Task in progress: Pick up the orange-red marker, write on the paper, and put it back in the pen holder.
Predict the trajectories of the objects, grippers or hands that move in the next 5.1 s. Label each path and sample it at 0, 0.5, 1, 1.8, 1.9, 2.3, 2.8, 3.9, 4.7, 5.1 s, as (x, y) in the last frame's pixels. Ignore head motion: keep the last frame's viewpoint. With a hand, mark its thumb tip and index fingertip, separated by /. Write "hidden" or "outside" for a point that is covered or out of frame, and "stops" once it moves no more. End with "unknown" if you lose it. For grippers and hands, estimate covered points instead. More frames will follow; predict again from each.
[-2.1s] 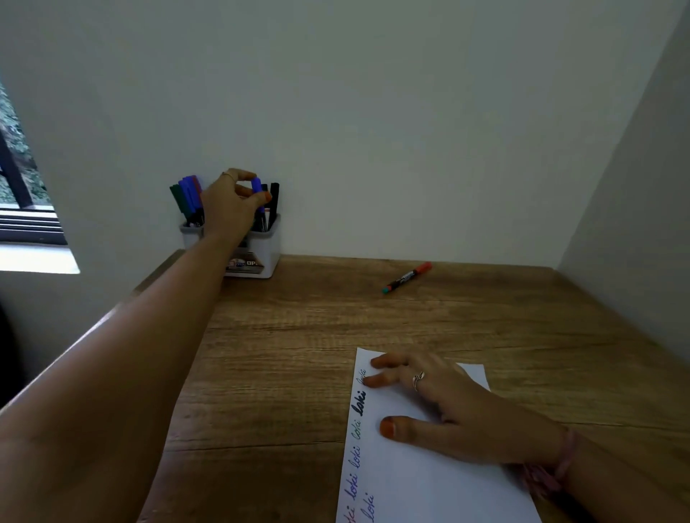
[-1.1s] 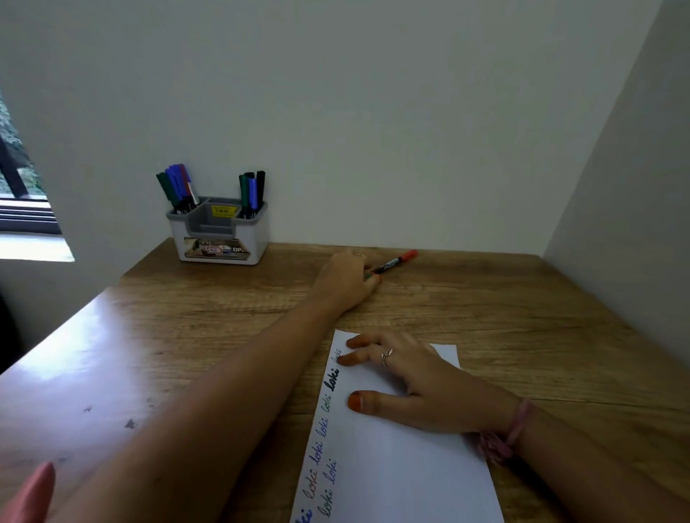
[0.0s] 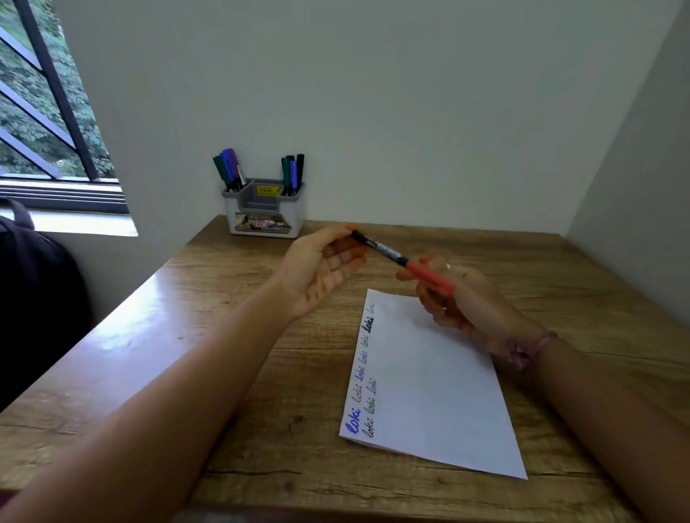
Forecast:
orange-red marker with black barrel: (395, 257) (396, 291) (415, 273) (427, 269) (429, 269) (418, 305) (383, 312) stops
orange-red marker cap: (430, 277) (380, 327) hidden hidden hidden (334, 308) (335, 314) stops
left hand: (353, 228)/(362, 228) (391, 254)/(397, 262) (412, 270)/(409, 292) (418, 268)/(420, 299) (416, 272)/(396, 302) (367, 337)/(375, 291) (366, 344)/(375, 295) stops
right hand: (421, 256)/(398, 277) (395, 287)/(392, 303) (412, 261)/(394, 274) (425, 257)/(398, 264) (423, 258)/(399, 261) (404, 306)/(384, 303) (374, 345)/(370, 345) (376, 349)/(374, 350) (373, 341)/(374, 342) (375, 342)/(377, 342)

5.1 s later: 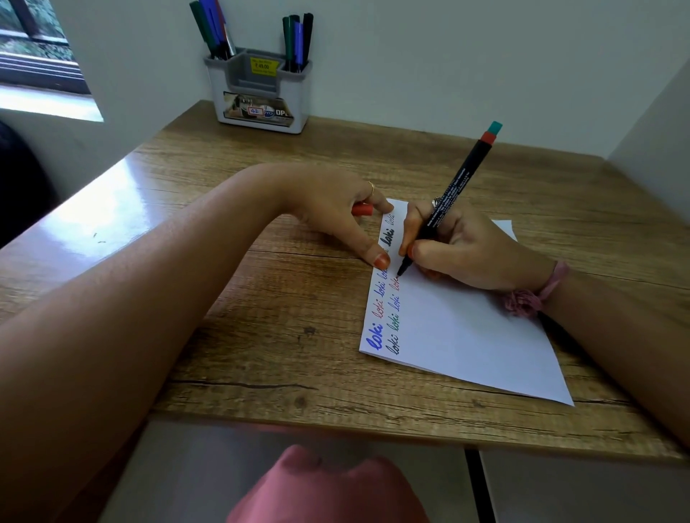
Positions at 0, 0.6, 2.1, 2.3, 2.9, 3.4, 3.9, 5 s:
orange-red marker with black barrel: (450, 198) (448, 198) (462, 154) (446, 138) (439, 158) (401, 132) (309, 8) (287, 40)
orange-red marker cap: (363, 209) (363, 209) (403, 138) (393, 113) (391, 133) (358, 92) outside (284, 24)
left hand: (391, 254)/(400, 203) (387, 252)/(398, 201) (412, 145)/(407, 123) (395, 102)/(390, 96) (397, 126)/(396, 110) (378, 97)/(351, 71) outside (295, 33)/(268, 2)
right hand: (407, 248)/(405, 252) (401, 252)/(402, 249) (483, 152)/(450, 144) (464, 146)/(471, 143) (464, 154)/(449, 179) (409, 203)/(414, 168) (398, 233)/(390, 195) (407, 225)/(384, 195)

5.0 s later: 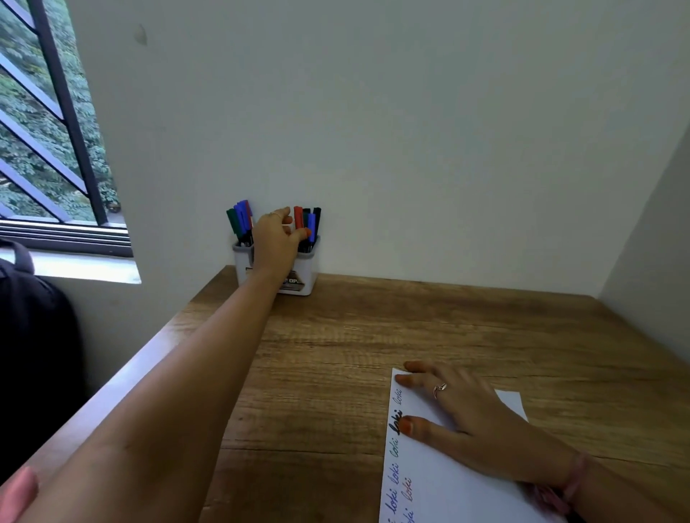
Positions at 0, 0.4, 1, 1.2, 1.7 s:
white paper with handwriting: (464, 472) (464, 472) (439, 434) (439, 439) (440, 427)
left hand: (305, 228)/(285, 207) (366, 307)/(372, 293) (385, 382)/(392, 363) (379, 365)/(389, 354) (363, 356)/(370, 347)
right hand: (410, 427)/(387, 373) (408, 417)/(394, 368) (409, 400)/(407, 361) (409, 399)/(408, 357) (410, 395)/(413, 381)

